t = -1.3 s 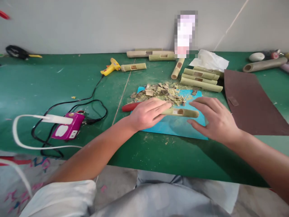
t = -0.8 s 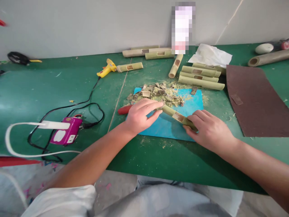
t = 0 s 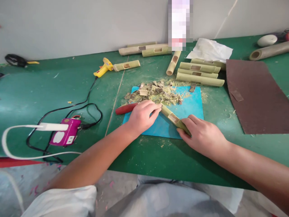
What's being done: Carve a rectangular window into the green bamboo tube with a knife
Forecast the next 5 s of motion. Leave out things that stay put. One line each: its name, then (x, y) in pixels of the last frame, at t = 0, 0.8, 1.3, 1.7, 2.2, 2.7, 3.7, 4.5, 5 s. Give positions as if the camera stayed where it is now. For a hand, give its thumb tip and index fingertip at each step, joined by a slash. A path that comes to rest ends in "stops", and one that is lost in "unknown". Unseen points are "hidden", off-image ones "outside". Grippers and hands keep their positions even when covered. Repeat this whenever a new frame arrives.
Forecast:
left hand: (161, 109)/(163, 109) (163, 112)/(164, 114) (161, 109)/(162, 110) (166, 115)/(167, 115) (167, 118)/(169, 117) (167, 116)/(169, 116) (161, 108)/(163, 107) (161, 108)/(162, 110) (163, 110)/(164, 111)
right hand: (181, 128)/(186, 129) (179, 129)/(184, 131) (180, 128)/(184, 128) (180, 128)/(185, 129) (179, 129)/(183, 127) (178, 129)/(182, 128) (182, 129)/(178, 122) stops

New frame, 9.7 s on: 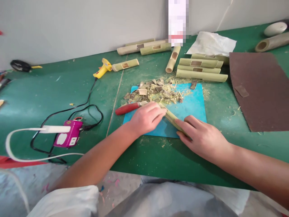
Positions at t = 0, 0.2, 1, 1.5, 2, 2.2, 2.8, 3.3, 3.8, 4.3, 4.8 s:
green bamboo tube with rectangular window: (174, 120) (174, 120) (174, 119) (175, 119) (175, 119) (176, 119) (175, 118) (176, 119) (177, 120) (178, 116) (179, 113)
left hand: (163, 112)/(164, 112) (162, 111)/(164, 111) (163, 112)/(164, 112) (164, 112)/(165, 113) (169, 116)/(169, 117) (169, 116)/(169, 118) (168, 113)/(168, 115) (169, 115)/(169, 116) (168, 115)/(169, 116) (163, 108)/(165, 107) (159, 105)/(161, 104)
right hand: (181, 129)/(176, 122) (181, 130)/(177, 124) (181, 130)/(178, 121) (182, 129)/(179, 121) (182, 130)/(178, 120) (182, 130)/(181, 122) (183, 129)/(181, 123) (182, 130)/(181, 123) (182, 130)/(181, 123) (186, 124)/(186, 118) (187, 120)/(187, 116)

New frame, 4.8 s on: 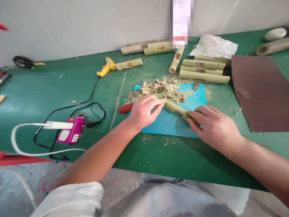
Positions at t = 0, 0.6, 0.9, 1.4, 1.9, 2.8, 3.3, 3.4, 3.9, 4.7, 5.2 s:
green bamboo tube with rectangular window: (182, 112) (182, 109) (180, 74) (194, 55) (198, 60) (193, 71) (195, 73) (197, 73) (197, 74) (175, 112) (176, 116)
small piece of brown sandpaper: hidden (149, 107) (145, 107) (145, 106) (145, 106) (146, 106) (146, 106) (147, 106) (147, 106) (142, 107) hidden
left hand: (162, 104)/(164, 103) (158, 102)/(161, 101) (155, 101)/(157, 100) (155, 101)/(157, 100) (155, 101)/(157, 100) (156, 101)/(158, 100) (156, 101)/(158, 100) (156, 101)/(158, 100) (156, 101)/(158, 100) (153, 100)/(155, 98) (163, 106)/(166, 105)
right hand: (190, 119)/(189, 116) (191, 117)/(193, 117) (186, 91)/(188, 91) (188, 78)/(186, 74) (190, 81)/(190, 76) (189, 90)/(189, 86) (191, 91)/(190, 88) (191, 91)/(191, 88) (194, 91)/(193, 88) (186, 124)/(191, 126) (185, 127)/(189, 128)

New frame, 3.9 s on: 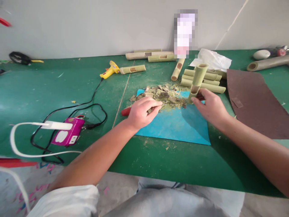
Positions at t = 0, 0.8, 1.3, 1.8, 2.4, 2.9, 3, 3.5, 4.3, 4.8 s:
green bamboo tube with rectangular window: (197, 83) (176, 117) (177, 121) stops
left hand: (159, 106)/(161, 105) (157, 105)/(160, 104) (166, 111)/(168, 110) (170, 115)/(170, 116) (177, 123)/(177, 122) (174, 121)/(174, 121) (174, 122)/(174, 122) (170, 118)/(169, 119) (175, 123)/(175, 123) (167, 115)/(168, 114)
right hand: (193, 99)/(193, 96) (187, 129)/(191, 131) (185, 131)/(188, 133) (185, 132)/(188, 133) (184, 134)/(189, 134) (185, 134)/(190, 135) (185, 135)/(189, 135) (184, 135)/(190, 135) (186, 132)/(192, 136) (187, 131)/(190, 133)

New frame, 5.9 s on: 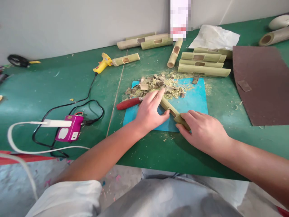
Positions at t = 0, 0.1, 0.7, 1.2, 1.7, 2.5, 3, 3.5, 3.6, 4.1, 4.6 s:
small piece of brown sandpaper: hidden hidden hidden (156, 103) (156, 105) (159, 107) (159, 106) (160, 111) (160, 111) (160, 112) (156, 113)
left hand: (166, 108)/(167, 89) (166, 109)/(167, 89) (165, 104)/(167, 96) (162, 102)/(164, 101) (162, 102)/(164, 104) (168, 108)/(168, 108) (169, 104)/(171, 104) (171, 110)/(171, 112) (171, 110)/(171, 112) (170, 111)/(169, 114) (165, 111)/(165, 114)
right hand: (180, 123)/(184, 124) (180, 123)/(184, 124) (185, 118)/(189, 118) (182, 121)/(185, 115) (180, 121)/(184, 117) (181, 122)/(183, 118) (183, 120)/(184, 120) (189, 117)/(183, 113) (189, 117)/(182, 113) (183, 118)/(181, 114) (184, 118)/(181, 114)

